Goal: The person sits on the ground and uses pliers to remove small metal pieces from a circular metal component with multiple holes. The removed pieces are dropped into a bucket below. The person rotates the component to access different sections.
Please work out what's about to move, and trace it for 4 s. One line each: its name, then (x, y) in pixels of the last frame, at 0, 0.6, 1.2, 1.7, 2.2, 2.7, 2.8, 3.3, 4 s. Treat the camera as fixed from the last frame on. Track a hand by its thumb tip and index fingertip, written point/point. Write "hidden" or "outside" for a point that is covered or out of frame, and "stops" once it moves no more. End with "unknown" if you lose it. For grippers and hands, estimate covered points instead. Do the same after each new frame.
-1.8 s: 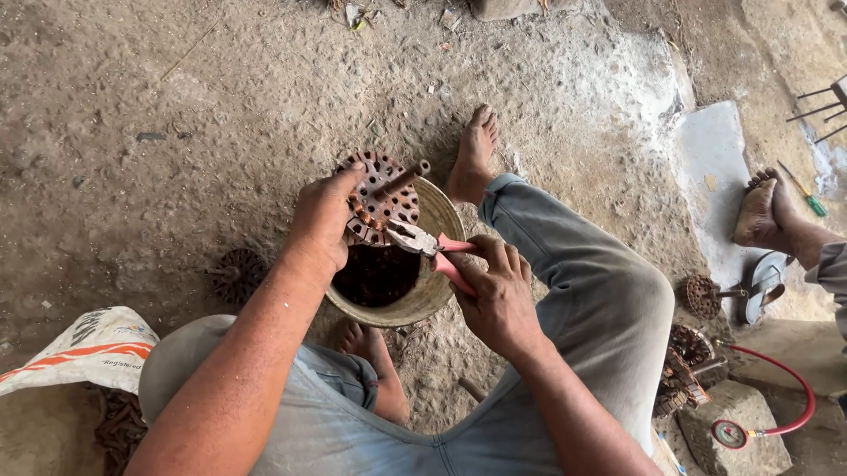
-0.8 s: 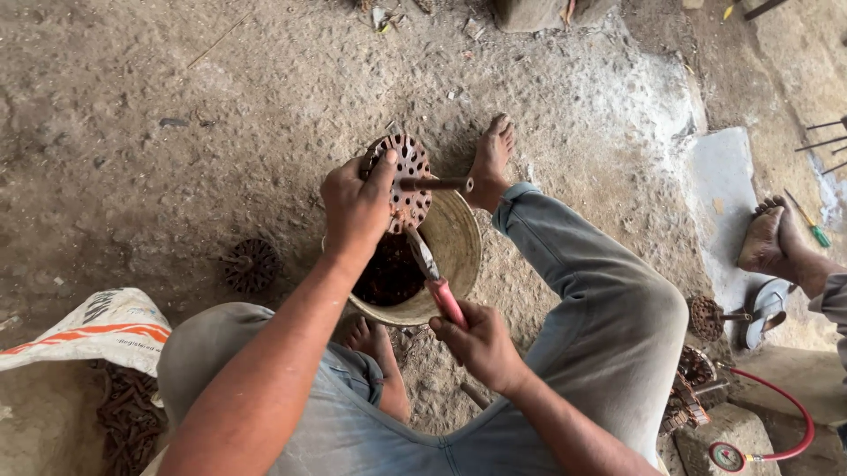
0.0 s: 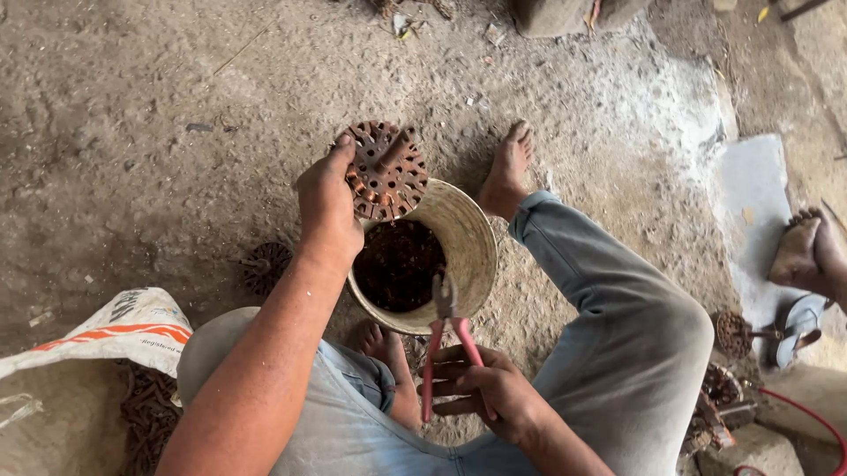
round perforated metal stator with shaft: (383, 171) (407, 194) (419, 194) (422, 210) (375, 167) (404, 191) (413, 198) (426, 217) (439, 213)
pliers with pink handles: (447, 321) (442, 292) (443, 296) (449, 309) (454, 320) (445, 330) (469, 308) (481, 259) (490, 274)
left hand: (345, 144)/(355, 147) (371, 162)/(372, 174) (398, 172)/(406, 200) (388, 176)/(398, 198) (327, 144)/(348, 143) (374, 158)/(385, 181) (386, 161)/(387, 192) (415, 178)/(414, 208) (411, 163)/(415, 201)
right hand: (461, 375)/(437, 360) (448, 355)/(437, 316) (442, 340)/(441, 344) (448, 347)/(457, 337) (453, 365)/(459, 367) (458, 374)/(454, 350) (478, 350)/(475, 322) (496, 292)/(495, 259) (485, 326)/(476, 315)

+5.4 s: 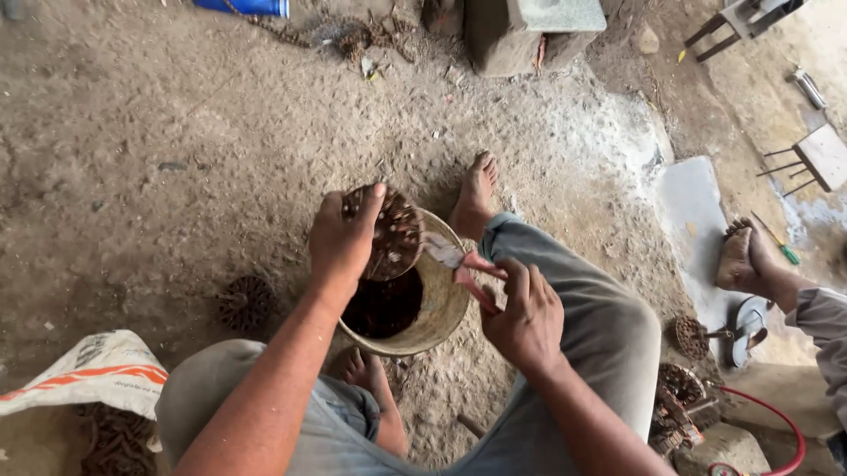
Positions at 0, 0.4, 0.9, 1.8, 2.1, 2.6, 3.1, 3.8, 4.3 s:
round perforated metal stator with shaft: (386, 231) (378, 238) (349, 232) (338, 252) (338, 262) (365, 280) (369, 270) (354, 284) (372, 270)
pliers with pink handles: (462, 263) (450, 268) (410, 338) (391, 356) (391, 360) (409, 359) (415, 336) (395, 376) (403, 333)
left hand: (381, 193)/(364, 210) (367, 195)/(361, 213) (305, 174)/(355, 189) (310, 198)/(346, 200) (319, 202)/(333, 225) (367, 217)/(358, 241) (362, 210)/(331, 244) (301, 208)/(342, 247) (372, 220)/(351, 247)
right hand: (484, 287)/(498, 269) (470, 306)/(477, 292) (442, 403)/(405, 378) (455, 400)/(397, 408) (446, 402)/(390, 412) (402, 429)/(407, 428) (413, 387)/(411, 358) outside (418, 416)/(377, 372)

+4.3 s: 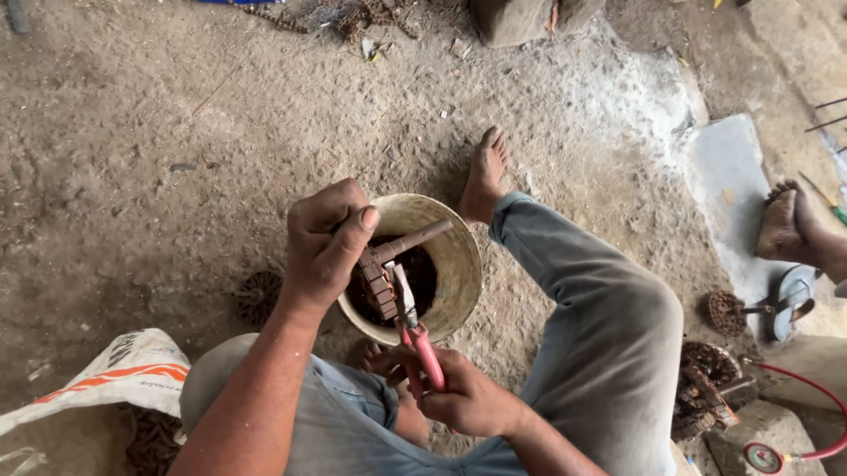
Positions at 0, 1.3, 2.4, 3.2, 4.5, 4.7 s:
round perforated metal stator with shaft: (372, 267) (352, 265) (353, 247) (347, 265) (405, 224) (408, 228)
pliers with pink handles: (412, 327) (449, 332) (426, 324) (415, 307) (466, 290) (471, 277)
left hand: (367, 216)/(350, 244) (286, 189)/(318, 226) (324, 168)/(330, 205) (335, 181)/(350, 224) (397, 194)/(391, 201) (411, 197)/(378, 215)
right hand: (429, 410)/(387, 367) (459, 421)/(444, 426) (439, 398)/(414, 352) (438, 348)/(417, 307) (465, 322)/(469, 302) (477, 294)/(491, 282)

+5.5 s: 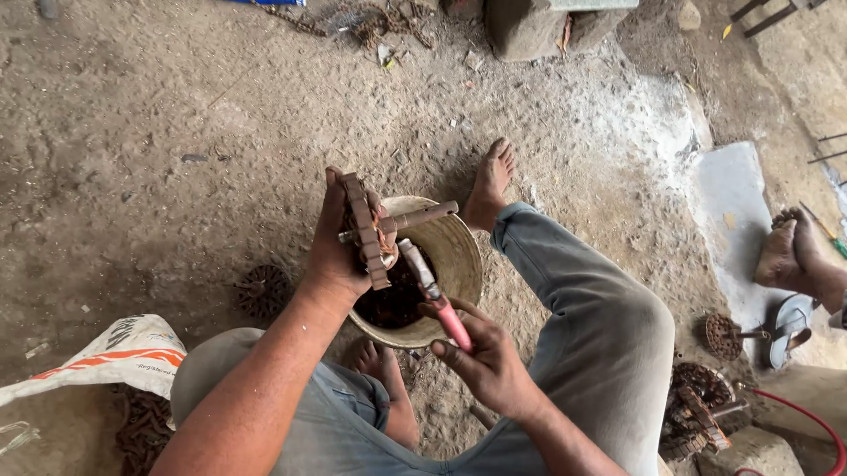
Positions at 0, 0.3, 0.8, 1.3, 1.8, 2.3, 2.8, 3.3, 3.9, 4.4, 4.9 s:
round perforated metal stator with shaft: (367, 230) (378, 239) (393, 237) (397, 238) (341, 241) (405, 256) (405, 268) (431, 267) (371, 229) (368, 229) (398, 245)
pliers with pink handles: (435, 297) (430, 305) (455, 287) (457, 298) (420, 349) (441, 331) (432, 332) (454, 290) (447, 309) (421, 343) (444, 311)
left hand: (325, 182)/(370, 206) (333, 191)/(367, 213) (400, 190)/(374, 216) (371, 179)/(362, 217) (276, 184)/(324, 205) (361, 202)/(418, 225) (390, 203)/(393, 239) (457, 221)/(422, 235) (341, 182)/(368, 197) (352, 192)/(402, 206) (387, 201)/(402, 217)
right hand: (436, 350)/(427, 314) (427, 360)/(418, 320) (465, 323)/(463, 316) (462, 337)/(461, 300) (435, 419)/(405, 380) (430, 404)/(423, 401) (425, 393)/(412, 383) (460, 326)/(460, 316) (451, 377)/(430, 341) (443, 411)/(416, 370) (462, 383)/(439, 321)

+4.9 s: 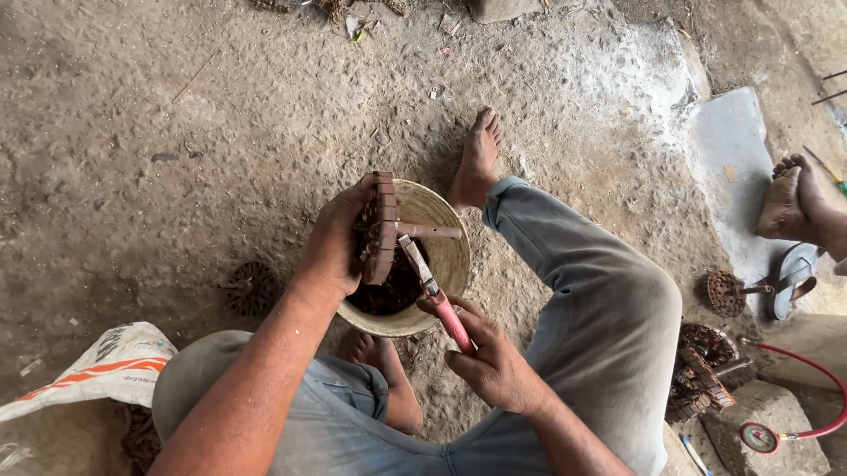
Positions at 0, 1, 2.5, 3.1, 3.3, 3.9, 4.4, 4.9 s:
round perforated metal stator with shaft: (379, 227) (401, 214) (388, 231) (397, 236) (398, 241) (394, 217) (374, 225) (328, 220)
pliers with pink handles: (433, 291) (459, 284) (440, 299) (447, 312) (458, 294) (475, 242) (449, 271) (457, 285)
left hand: (363, 183)/(380, 198) (379, 178)/(376, 199) (342, 182)/(381, 195) (369, 189)/(388, 193) (394, 210)/(393, 208) (368, 179)/(367, 197) (339, 171)/(357, 181) (283, 157)/(318, 176)
right hand: (456, 360)/(428, 301) (458, 330)/(453, 304) (436, 356)/(424, 308) (439, 373)/(419, 356) (467, 328)/(456, 316) (500, 271)/(505, 267) (477, 316)/(467, 274) (469, 362)/(449, 298)

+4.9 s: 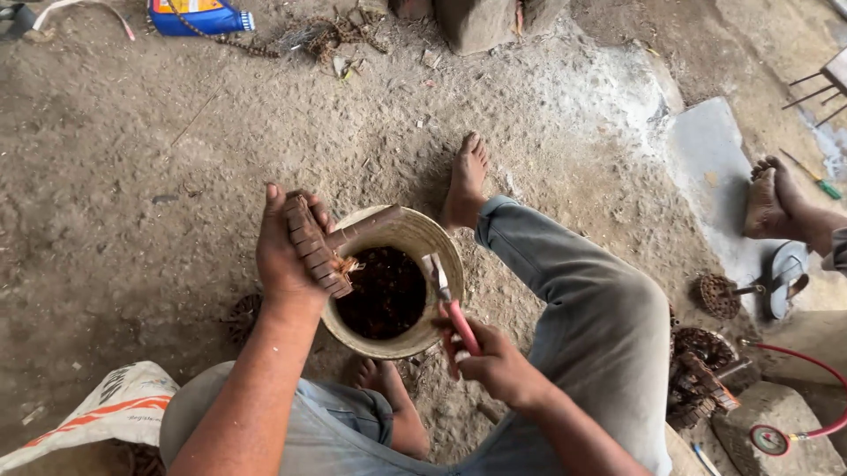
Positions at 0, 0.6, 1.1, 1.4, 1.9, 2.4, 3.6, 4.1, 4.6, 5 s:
round perforated metal stator with shaft: (316, 246) (353, 269) (309, 245) (313, 253) (322, 253) (339, 255) (379, 265) (392, 246) (379, 247) (375, 256)
pliers with pink handles: (446, 300) (407, 336) (425, 307) (449, 323) (401, 323) (400, 321) (425, 328) (433, 292) (427, 295) (412, 322)
left hand: (269, 189)/(304, 204) (331, 214)/(351, 222) (269, 189)/(302, 202) (262, 187)/(319, 204) (273, 194)/(319, 206) (303, 208)/(323, 214) (390, 236)/(383, 224) (419, 224)/(370, 229) (366, 201)/(349, 229) (346, 207)/(360, 230)
right hand: (463, 374)/(440, 313) (421, 402)/(401, 374) (452, 358)/(439, 314) (428, 345)/(425, 332) (407, 371)/(413, 351) (401, 368)/(397, 334) (427, 378)/(415, 361) (433, 329)/(434, 321) (425, 344)/(422, 329) (419, 390)/(403, 361)

